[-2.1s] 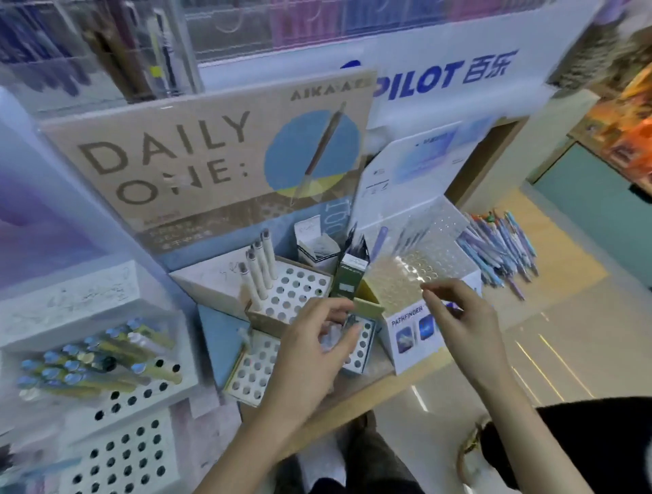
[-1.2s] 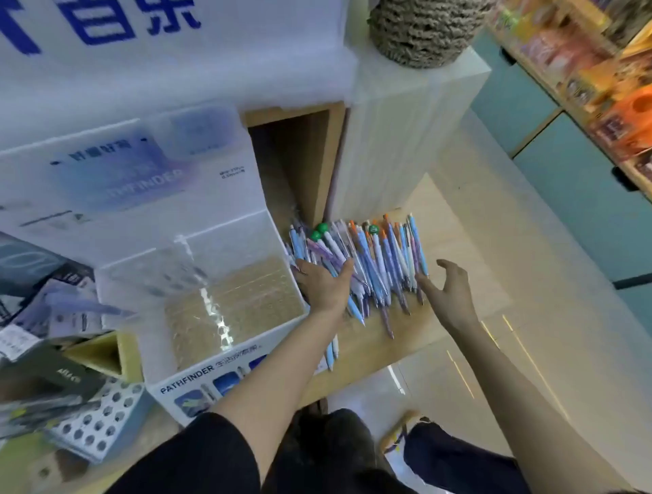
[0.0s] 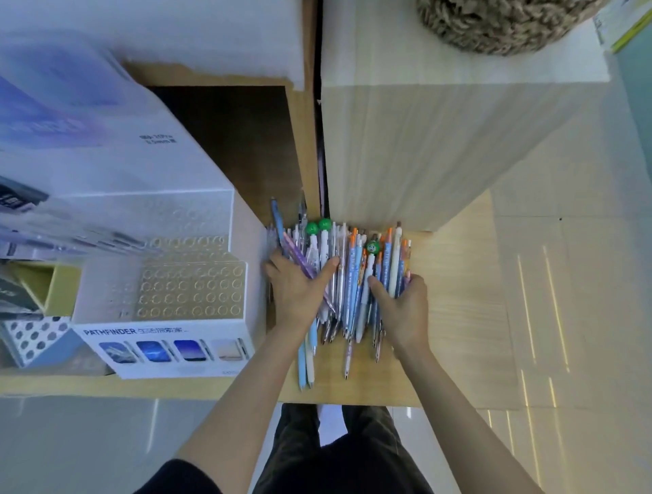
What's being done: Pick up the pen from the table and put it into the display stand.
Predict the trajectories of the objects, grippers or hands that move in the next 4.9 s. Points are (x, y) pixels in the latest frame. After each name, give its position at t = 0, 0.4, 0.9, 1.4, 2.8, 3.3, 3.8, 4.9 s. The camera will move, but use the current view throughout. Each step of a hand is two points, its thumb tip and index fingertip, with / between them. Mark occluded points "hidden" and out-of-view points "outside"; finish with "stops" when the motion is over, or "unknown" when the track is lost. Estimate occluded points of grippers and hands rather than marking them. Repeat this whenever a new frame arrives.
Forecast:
bunch of assorted pens: (341, 285) (337, 285) (334, 281) (337, 270) (342, 291) (305, 296) (65, 352) outside
blue pen with orange top: hidden hidden hidden hidden hidden (337, 272) (127, 335) outside
purple pen with pink top: hidden hidden hidden hidden hidden hidden (122, 385) outside
white pen: (394, 260) (394, 260) (395, 254) (384, 252) (372, 259) (321, 258) (60, 309) outside
blue pen with orange top: hidden hidden hidden hidden (350, 254) (294, 252) (47, 305) outside
light blue pen: hidden hidden hidden hidden hidden hidden (73, 371) outside
left hand: (335, 260)/(287, 246) (321, 252)/(309, 267) (300, 246)/(299, 239) (302, 232)/(306, 252) (361, 271)/(339, 267) (338, 283)/(330, 256) (108, 332)/(97, 305) outside
right hand: (370, 276)/(390, 283) (365, 271)/(377, 277) (380, 274)/(387, 270) (375, 272)/(379, 265) (345, 262)/(355, 255) (314, 237)/(299, 243) (97, 305)/(70, 311) outside

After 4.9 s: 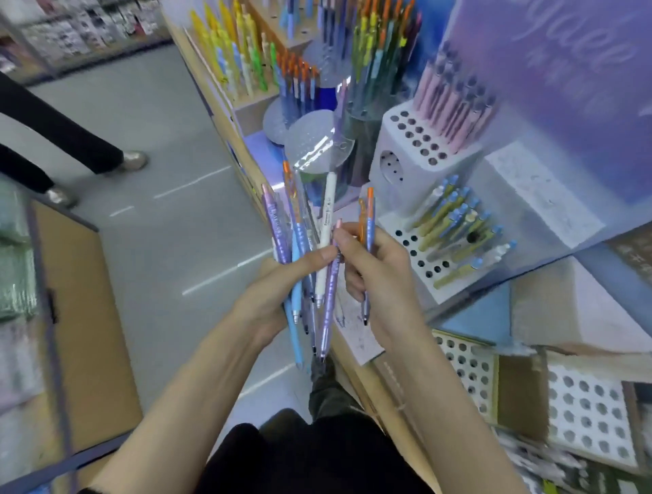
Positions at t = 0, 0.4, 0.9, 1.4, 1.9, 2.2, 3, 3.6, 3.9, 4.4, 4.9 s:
bunch of assorted pens: (309, 263) (229, 167) (153, 64) (199, 36) (222, 23) (217, 22) (235, 48) (245, 45) (240, 35) (245, 46) (242, 43)
blue pen with orange top: (368, 255) (285, 151) (204, 63) (277, 63) (278, 89) (280, 93) hidden hidden hidden hidden hidden
purple pen with pink top: (331, 290) (258, 190) (180, 92) (219, 67) (229, 55) (223, 54) (261, 83) (325, 92) (331, 96) (328, 98) (333, 104)
white pen: (326, 234) (246, 146) (175, 50) (223, 27) (241, 23) (235, 22) (254, 52) (263, 50) (258, 40) (263, 51) (260, 50)
blue pen with orange top: (296, 219) (223, 134) (163, 32) (215, 11) (244, 3) (240, 3) (259, 32) (267, 27) (262, 16) (266, 27) (263, 26)
light blue pen: (296, 270) (221, 165) (151, 55) (201, 28) (225, 17) (221, 16) (241, 41) (248, 38) (243, 27) (248, 39) (246, 36)
left hand: (336, 255)/(341, 240) (253, 159)/(257, 152) (178, 61)/(178, 52) (219, 36)/(226, 33) (236, 30)/(241, 25) (230, 29)/(233, 26) (248, 57)/(254, 55) (252, 43)/(274, 61) (249, 36)/(269, 54) (250, 42)/(278, 65) (249, 42)/(274, 64)
right hand: (338, 232)/(337, 236) (261, 141)/(254, 138) (203, 33)/(191, 47) (270, 59)/(269, 79) (274, 87)/(273, 91) (276, 90)/(275, 101) (279, 59)/(273, 56) (332, 78)/(336, 72) (332, 78)/(342, 83) (328, 80)/(338, 84) (337, 85)/(346, 93)

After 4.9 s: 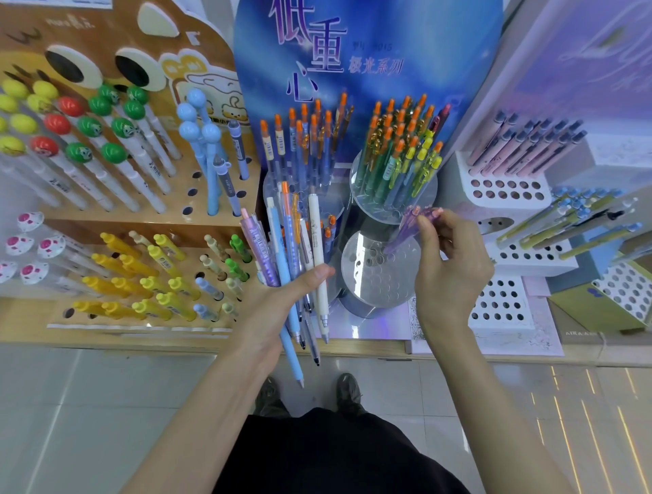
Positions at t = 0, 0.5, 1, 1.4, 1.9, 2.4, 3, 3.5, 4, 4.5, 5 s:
bunch of assorted pens: (287, 277) (288, 274) (297, 275) (302, 275) (319, 277) (440, 289) (558, 281) outside outside outside outside
purple pen with pink top: (412, 230) (412, 237) (395, 236) stops
white pen: (318, 263) (320, 258) (328, 261) (335, 262) (382, 256) (505, 290) outside outside outside outside outside
white pen: hidden hidden hidden hidden (343, 292) (460, 312) (579, 305) outside outside outside outside
blue pen with orange top: (289, 239) (290, 235) (300, 236) (307, 234) (324, 238) (454, 254) (585, 248) outside outside outside outside
light blue pen: (282, 267) (283, 262) (292, 264) (297, 263) (313, 264) (439, 277) (561, 266) outside outside outside outside
left hand: (333, 273)/(321, 256) (331, 269)/(320, 248) (341, 272)/(324, 251) (343, 270)/(336, 256) (354, 269)/(353, 258) (479, 294)/(478, 291) (602, 287)/(597, 283) outside outside outside outside
right hand: (427, 217)/(432, 214) (427, 226)/(431, 225) (398, 227)/(404, 225) (384, 222)/(401, 240) (390, 229)/(379, 231) (510, 274)/(504, 272) outside outside outside outside outside

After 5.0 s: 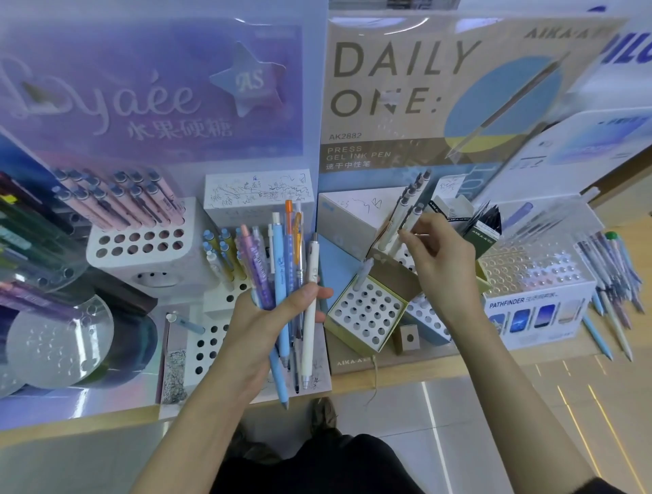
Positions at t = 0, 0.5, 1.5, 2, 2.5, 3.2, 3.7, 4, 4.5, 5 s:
bunch of assorted pens: (281, 297) (324, 303) (327, 287) (320, 287) (323, 303) (292, 321) (283, 328) (281, 326) (280, 331) (193, 346)
white pen: (310, 311) (356, 317) (422, 215) (409, 226) (414, 222) stops
clear pen: hidden hidden (351, 265) (343, 264) (353, 277) (385, 275) (360, 276) (362, 274) hidden hidden
blue pen with orange top: (289, 257) (337, 262) (337, 252) (330, 251) (339, 263) (311, 282) (304, 287) (305, 287) (310, 295) (267, 278)
light blue pen: (280, 285) (325, 285) (326, 274) (319, 274) (326, 285) (296, 301) (285, 307) (284, 307) (286, 309) (199, 319)
left hand: (314, 289)/(316, 276) (367, 296)/(366, 275) (359, 276)/(353, 268) (352, 278)/(347, 266) (358, 294)/(356, 283) (316, 295)/(315, 305) (308, 303)/(309, 305) (310, 303)/(306, 307) (310, 308)/(312, 312) (223, 309)/(224, 321)
right hand: (402, 232)/(405, 227) (358, 278)/(354, 282) (420, 219)/(420, 215) (411, 230)/(413, 217) (359, 252)/(354, 257) (383, 269)/(391, 271) (350, 280)/(358, 278) (352, 282)/(359, 290) (314, 270)/(312, 280) (270, 249)/(286, 233)

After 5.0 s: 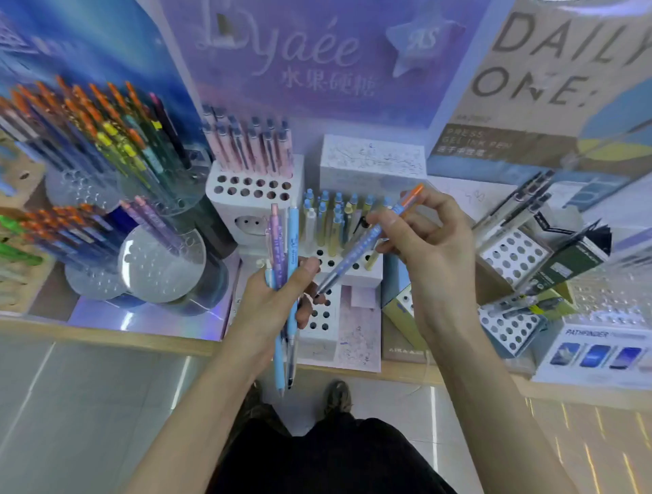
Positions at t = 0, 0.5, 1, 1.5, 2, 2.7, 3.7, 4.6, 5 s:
bunch of assorted pens: (283, 290) (43, 293) outside outside outside outside outside (141, 304) (154, 301)
blue pen with orange top: (369, 240) (117, 226) (65, 244) (56, 246) (32, 244) (30, 244) hidden hidden hidden
light blue pen: (292, 267) (56, 264) outside outside outside outside (26, 268) (272, 271) (280, 269)
clear pen: hidden hidden hidden hidden hidden hidden hidden (156, 320) (170, 312)
left hand: (316, 263)/(312, 274) (40, 255)/(93, 271) outside outside outside outside (16, 263)/(15, 274) (166, 274)/(187, 270) (178, 267)/(187, 263)
right hand: (380, 213)/(398, 201) (130, 202)/(132, 178) (65, 244)/(65, 221) (55, 252)/(53, 229) (31, 261)/(33, 243) (30, 236)/(28, 223) (41, 233)/(30, 238) (285, 261)/(290, 273) (288, 261)/(296, 271)

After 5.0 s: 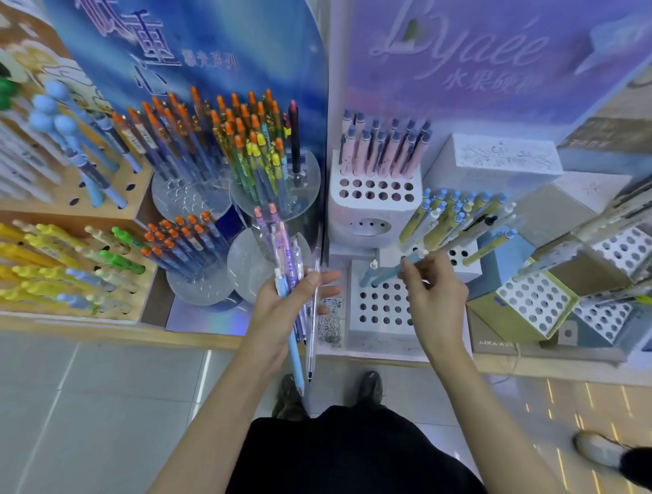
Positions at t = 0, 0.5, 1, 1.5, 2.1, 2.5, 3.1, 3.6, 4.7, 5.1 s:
bunch of assorted pens: (296, 306) (297, 304) (313, 302) (327, 309) (400, 294) (466, 272) (478, 264) (474, 280) (471, 289) (458, 292)
clear pen: (313, 316) (318, 311) (336, 313) (376, 311) (509, 289) outside outside (575, 271) (592, 259) (592, 259)
clear pen: hidden hidden hidden (343, 275) (422, 271) (497, 252) (501, 242) (495, 262) (500, 272) (570, 285)
left hand: (317, 272)/(321, 267) (321, 276)/(321, 269) (335, 275)/(332, 269) (350, 275)/(353, 276) (426, 272)/(427, 274) (498, 256)/(494, 254) (496, 237)/(499, 233) (489, 256)/(496, 253) (495, 271)/(494, 265) (476, 272)/(494, 273)
right hand: (405, 261)/(414, 271) (386, 269)/(400, 280) (390, 274)/(388, 273) (370, 291)/(376, 286) (504, 273)/(527, 265) outside outside (572, 270)/(589, 269) (532, 264)/(520, 260) (579, 274)/(582, 274)

